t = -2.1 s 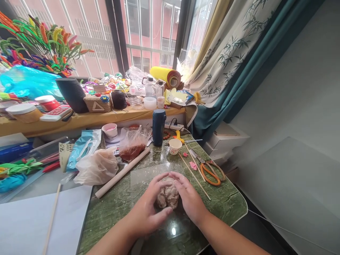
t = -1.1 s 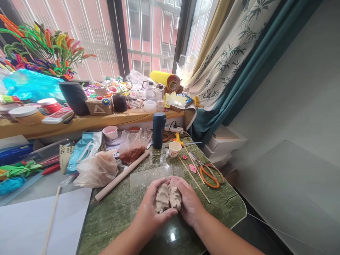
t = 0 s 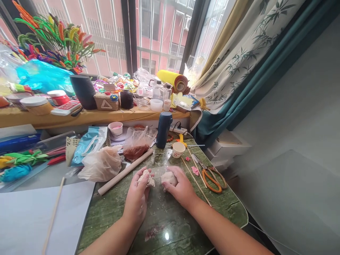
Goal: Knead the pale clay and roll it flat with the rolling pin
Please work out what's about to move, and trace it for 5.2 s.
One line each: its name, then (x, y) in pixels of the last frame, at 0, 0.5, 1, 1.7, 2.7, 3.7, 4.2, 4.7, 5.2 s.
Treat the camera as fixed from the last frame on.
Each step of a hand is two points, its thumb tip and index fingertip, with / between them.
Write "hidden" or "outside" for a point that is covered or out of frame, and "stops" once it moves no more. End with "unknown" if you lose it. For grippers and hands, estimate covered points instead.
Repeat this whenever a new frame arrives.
pale clay lump: (168, 178) (149, 179) (149, 181) (166, 183) (173, 184) (149, 175) stops
left hand: (149, 172)/(147, 168) (148, 172)/(147, 168) (148, 172)/(147, 168) (143, 173)/(152, 168) (170, 194)/(167, 175) (154, 177)/(153, 170) stops
right hand: (164, 183)/(164, 170) (163, 185)/(163, 184) (164, 166)/(165, 165) (169, 185)/(166, 178) (198, 177)/(193, 177) (173, 182)/(172, 173) (162, 189)/(163, 192) (162, 184)/(166, 191) (156, 166)/(157, 172)

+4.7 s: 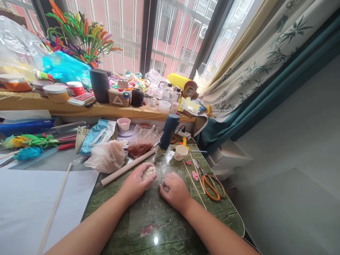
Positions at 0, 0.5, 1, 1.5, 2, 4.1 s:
left hand: (155, 175)/(155, 168) (156, 174)/(155, 168) (156, 173)/(155, 168) (156, 173)/(155, 168) (157, 174)/(155, 168) (140, 163)/(150, 164)
right hand: (163, 183)/(166, 190) (158, 165)/(158, 171) (161, 170)/(164, 177) (160, 185)/(163, 192) (181, 175)/(178, 182) (211, 177)/(210, 167)

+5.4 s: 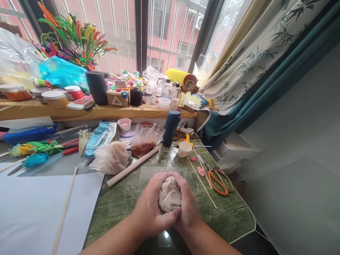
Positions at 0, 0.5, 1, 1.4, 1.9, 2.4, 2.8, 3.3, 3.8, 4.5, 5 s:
pale clay lump: (170, 196) (165, 183) (164, 177) (176, 198) (175, 198) (196, 169) (169, 182) (166, 194) (165, 182) (170, 183) (169, 181)
left hand: (177, 209)/(174, 175) (163, 195)/(171, 180) (170, 185)/(164, 167) (179, 216)/(178, 183) (178, 214)/(180, 183) (162, 174)/(163, 169) (162, 173)/(164, 171) (154, 168)/(158, 171) (159, 171)/(162, 171) (168, 188)/(170, 170) (167, 184)/(168, 170)
right hand: (177, 175)/(168, 176) (172, 165)/(165, 174) (178, 167)/(176, 160) (174, 179)/(168, 179) (175, 174)/(169, 177) (190, 174)/(195, 161) (167, 191)/(165, 177) (164, 200)/(159, 184) (159, 187)/(161, 178) (171, 186)/(163, 173) (169, 183)/(173, 180)

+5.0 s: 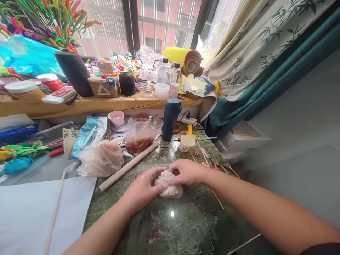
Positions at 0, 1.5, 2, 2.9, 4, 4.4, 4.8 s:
pale clay lump: (169, 185) (165, 199) (163, 197) (162, 200) (170, 189) (170, 185) (169, 194)
left hand: (167, 189)/(168, 171) (163, 201)/(161, 192) (165, 200)/(161, 190) (164, 221)/(161, 180) (166, 177)/(170, 174) (167, 178)/(170, 182) (168, 181)/(171, 187)
right hand: (169, 188)/(173, 182) (172, 209)/(169, 185) (167, 210)/(166, 190) (172, 205)/(165, 188) (176, 175)/(168, 173) (170, 186)/(166, 176) (169, 189)/(165, 182)

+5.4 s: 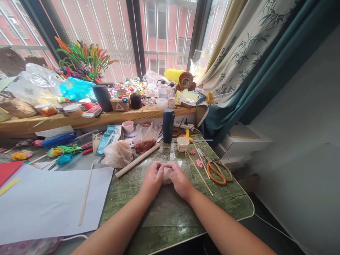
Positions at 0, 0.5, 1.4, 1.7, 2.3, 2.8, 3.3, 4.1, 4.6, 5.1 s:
pale clay lump: (167, 175) (163, 170) (166, 170) (164, 165) (165, 169) (162, 167) (159, 167) (161, 175) (161, 176) (167, 177)
left hand: (163, 167)/(164, 170) (166, 170)/(166, 162) (165, 167)/(168, 163) (164, 166)/(167, 160) (168, 173)/(167, 161) (165, 173)/(159, 158) (155, 161)/(156, 158) (162, 176)/(161, 166) (162, 176)/(161, 167) (167, 188)/(171, 167)
right hand: (169, 168)/(165, 166) (181, 160)/(173, 160) (167, 164)/(163, 162) (166, 164)/(163, 159) (171, 162)/(164, 159) (169, 162)/(164, 158) (164, 158)/(159, 155) (166, 172)/(159, 165) (165, 173)/(158, 166) (174, 163)/(168, 161)

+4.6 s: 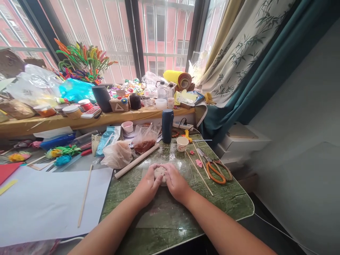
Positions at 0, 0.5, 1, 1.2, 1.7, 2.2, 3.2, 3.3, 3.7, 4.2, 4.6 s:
pale clay lump: (160, 175) (167, 176) (168, 174) (164, 167) (165, 174) (162, 165) (163, 171) (161, 169) (167, 175) (168, 177) (163, 181)
left hand: (161, 175)/(160, 166) (167, 188)/(171, 167) (167, 168)/(170, 163) (162, 164)/(165, 159) (162, 167)/(166, 164) (161, 161)/(165, 160) (159, 158)/(162, 162) (155, 155)/(161, 159) (165, 175)/(165, 172) (171, 193)/(170, 166) (167, 193)/(170, 176)
right hand: (165, 172)/(158, 165) (174, 162)/(168, 160) (174, 161)/(165, 160) (168, 164)/(162, 156) (167, 165)/(161, 161) (163, 159)/(157, 157) (177, 155)/(166, 155) (173, 159)/(164, 157) (164, 191)/(166, 165) (179, 153)/(184, 166) (153, 168)/(163, 177)

